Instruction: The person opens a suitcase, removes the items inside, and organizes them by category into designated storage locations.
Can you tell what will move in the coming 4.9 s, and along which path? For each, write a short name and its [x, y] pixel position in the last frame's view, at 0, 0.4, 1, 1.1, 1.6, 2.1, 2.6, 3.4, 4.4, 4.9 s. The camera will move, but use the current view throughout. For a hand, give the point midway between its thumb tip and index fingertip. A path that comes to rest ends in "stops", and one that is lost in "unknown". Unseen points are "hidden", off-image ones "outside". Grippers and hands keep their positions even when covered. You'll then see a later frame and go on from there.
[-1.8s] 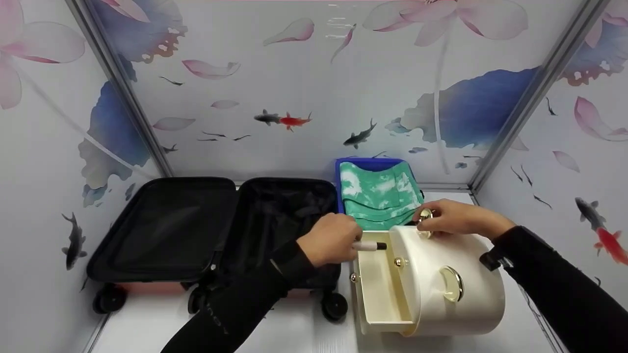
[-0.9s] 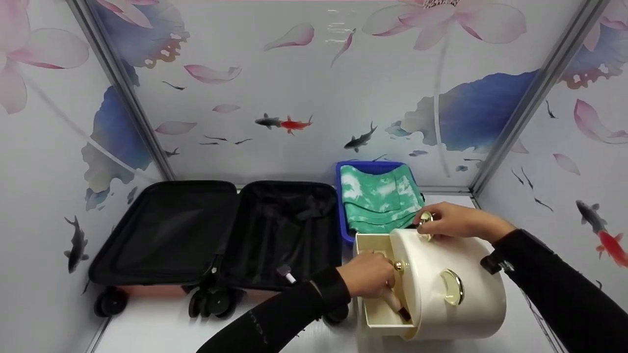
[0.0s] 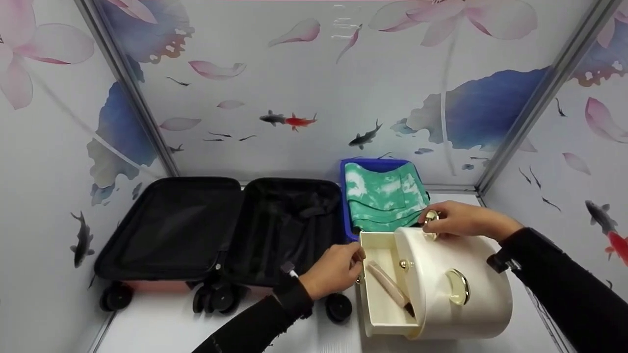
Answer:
left hand: [365, 261] [364, 278] [394, 279] [398, 279] [397, 285] [395, 296] [395, 296] [372, 297] [320, 243] [292, 265]

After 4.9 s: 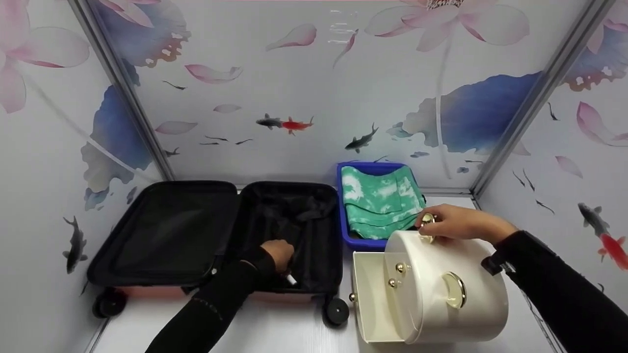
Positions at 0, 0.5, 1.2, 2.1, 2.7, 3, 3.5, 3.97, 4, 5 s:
nail polish bottle with white cap: [289, 277] [320, 279] [372, 282] [380, 310] [381, 303] [381, 303] [381, 303] hidden hidden hidden

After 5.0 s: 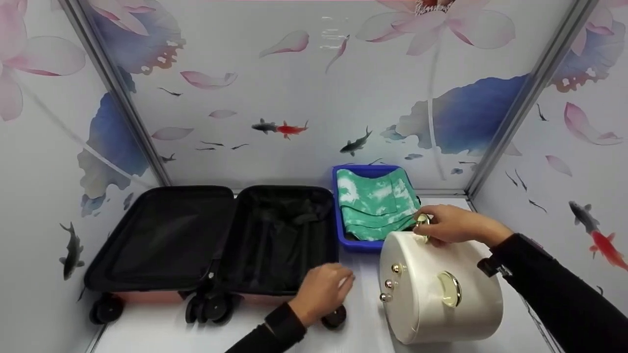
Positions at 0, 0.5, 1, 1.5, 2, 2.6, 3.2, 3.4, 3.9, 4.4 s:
cream cosmetic organizer box with drawers: [442, 287] [441, 286] [448, 287] [464, 286] [476, 281] [479, 240] [467, 212] [465, 206] [460, 196] [459, 191]
left hand: [356, 280] [305, 300] stops
right hand: [417, 228] [424, 225] [438, 231] [457, 229] [466, 222] [468, 208] [456, 188] [453, 182] [449, 171] [448, 165]

